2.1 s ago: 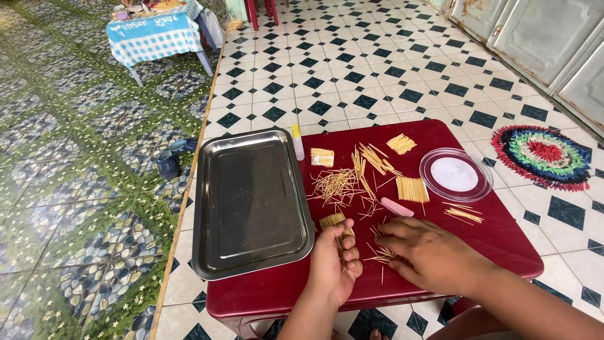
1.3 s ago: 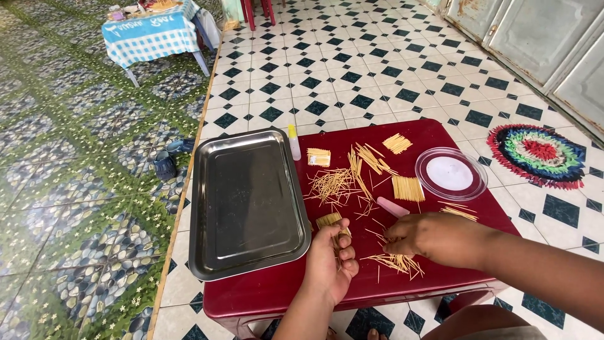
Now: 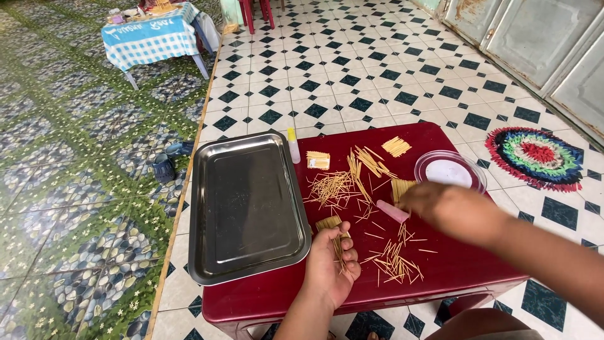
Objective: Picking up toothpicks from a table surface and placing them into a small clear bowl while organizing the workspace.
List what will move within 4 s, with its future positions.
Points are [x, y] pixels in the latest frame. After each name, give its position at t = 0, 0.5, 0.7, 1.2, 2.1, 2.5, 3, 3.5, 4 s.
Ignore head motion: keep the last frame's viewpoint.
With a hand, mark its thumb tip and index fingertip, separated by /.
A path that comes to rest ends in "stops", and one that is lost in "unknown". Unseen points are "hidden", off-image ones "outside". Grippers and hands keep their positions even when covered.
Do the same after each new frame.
clear plastic bowl: [450, 174] [450, 174] [450, 174] [450, 174] [450, 174] [450, 174] [450, 174] [468, 178] [434, 238]
handful of toothpicks: [338, 250] [340, 251] [345, 251] [345, 242] [404, 175] [448, 167] [447, 177] [458, 177] [416, 229]
left hand: [339, 230]/[346, 224] [338, 231]/[347, 224] [339, 230]/[349, 224] [332, 231]/[348, 221] [328, 231]/[353, 216] [343, 235]/[352, 220] [343, 237]/[350, 222] [354, 239]/[360, 226] [359, 239]/[382, 232]
right hand: [428, 215]/[401, 214] [466, 177]/[440, 171] [416, 195]/[408, 192] [341, 259]/[351, 250] [403, 187]/[405, 196] [458, 165]/[459, 171] [484, 168]/[485, 170] [500, 178]/[502, 189] [459, 210]/[455, 225]

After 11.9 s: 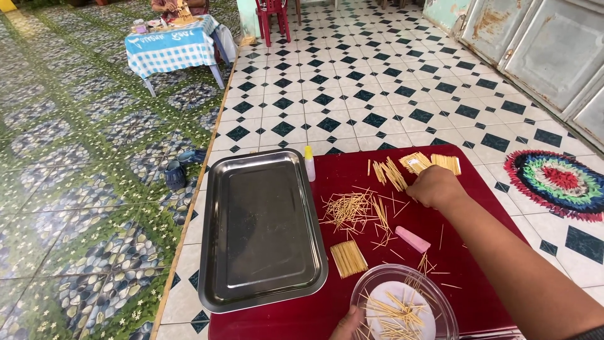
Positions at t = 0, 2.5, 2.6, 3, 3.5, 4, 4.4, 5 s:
clear plastic bowl: hidden hidden hidden hidden [406, 308] [403, 310] [403, 311] [420, 323]
pink plastic piece: [412, 239] [412, 239] [412, 238] [411, 236] [409, 234] [419, 216] [462, 181] [467, 186]
large pile of toothpicks: [348, 211] [348, 211] [343, 210] [342, 214] [379, 231] stops
handful of toothpicks: hidden hidden hidden hidden [401, 314] [397, 315] [398, 317] [416, 329]
right hand: [414, 193]/[415, 194] [364, 199]/[359, 194] [352, 201]/[345, 188] [342, 231]/[333, 227] [396, 227]/[386, 216] [417, 226]/[413, 218] [454, 180]/[463, 182] [348, 293]/[336, 246]

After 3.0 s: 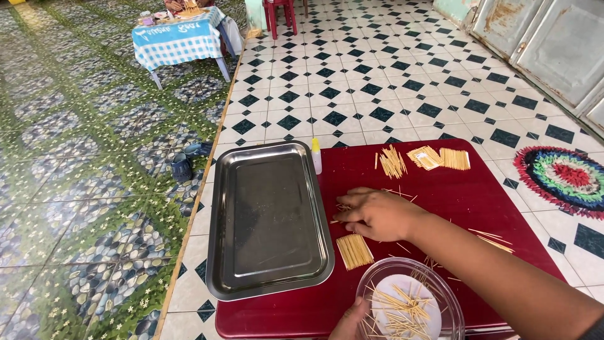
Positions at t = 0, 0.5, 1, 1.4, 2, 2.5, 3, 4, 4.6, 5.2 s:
clear plastic bowl: hidden [411, 305] [408, 307] [408, 308] [425, 320] stops
pink plastic piece: [417, 233] [416, 231] [427, 214] [471, 178] [477, 183] stops
square toothpick panel: [354, 251] [354, 251] [354, 251] [354, 251] [352, 260] [353, 262] [369, 173] [356, 169] stops
large pile of toothpicks: [349, 210] [389, 228] [389, 228] [389, 228] [389, 228] [389, 228] [389, 228] [387, 248] [393, 248] [393, 252]
handful of toothpicks: hidden [406, 311] [402, 312] [403, 314] [421, 326] [418, 325] [418, 323] [420, 326] [423, 325] [417, 326]
right hand: [348, 227]/[339, 223] [403, 224]/[393, 213] [424, 224]/[420, 215] [463, 177]/[472, 179] [354, 289]/[342, 242] [359, 293]/[353, 249] [368, 176]/[374, 163] [362, 245]/[351, 218] [393, 220]/[386, 195] [478, 224]/[467, 202]

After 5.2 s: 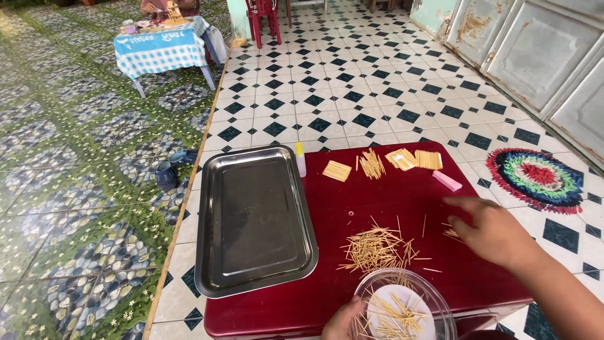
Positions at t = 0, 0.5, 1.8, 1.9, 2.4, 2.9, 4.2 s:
clear plastic bowl: [403, 312] [400, 313] [428, 336] outside [425, 337] [429, 338] outside
large pile of toothpicks: [374, 248] [374, 248] [376, 252] [373, 253] [361, 240] [370, 241] [371, 243]
scattered toothpicks: [401, 262] [401, 262] [394, 275] [393, 278] hidden hidden hidden
handful of toothpicks: [398, 316] [395, 318] outside outside [413, 339] outside outside
left hand: [356, 295]/[368, 309] [355, 296]/[368, 303] [385, 320]/[395, 317] [390, 319]/[401, 326] [386, 317]/[394, 325] [392, 316]/[398, 324] [397, 336]/[399, 321]
right hand: [449, 217]/[439, 198] [456, 238]/[453, 232] [387, 282]/[406, 214] [384, 309]/[395, 220] [350, 256]/[366, 208] [389, 311]/[384, 219] [420, 300]/[419, 268]

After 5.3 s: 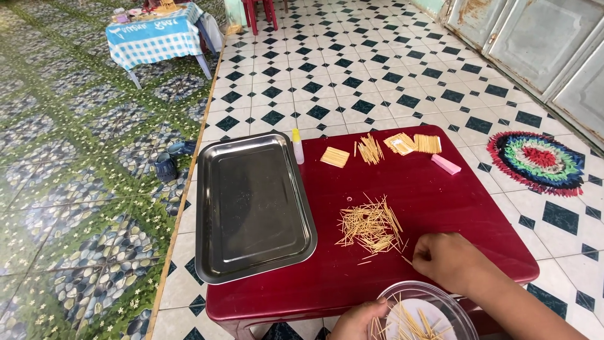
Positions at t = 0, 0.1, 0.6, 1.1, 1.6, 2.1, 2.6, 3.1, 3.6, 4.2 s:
clear plastic bowl: [422, 320] [423, 321] [422, 320] [421, 317] [426, 321] [424, 316] [423, 315] [414, 309] [412, 306] [407, 304]
large pile of toothpicks: [370, 228] [370, 228] [370, 228] [370, 228] [370, 228] [360, 227] [354, 228] [350, 226] [357, 217] [356, 212]
handful of toothpicks: [412, 325] [412, 326] [411, 325] [411, 322] [415, 324] [412, 320] [410, 319] [408, 315] [405, 313] [400, 309]
left hand: [382, 301]/[394, 309] [385, 311]/[390, 301] [382, 299]/[391, 308] [380, 294]/[387, 301] [387, 302]/[397, 301] [384, 296]/[394, 301] [385, 295]/[395, 301] [372, 291]/[387, 293] [371, 287]/[383, 291] [361, 284]/[377, 289]
right hand: [417, 262]/[419, 268] [410, 264]/[418, 268] [410, 263]/[416, 263] [378, 220]/[378, 225] [424, 268]/[423, 270] [364, 271]/[358, 203] [345, 247]/[337, 210] [349, 232]/[337, 206] [342, 227]/[370, 196] [359, 221]/[363, 190]

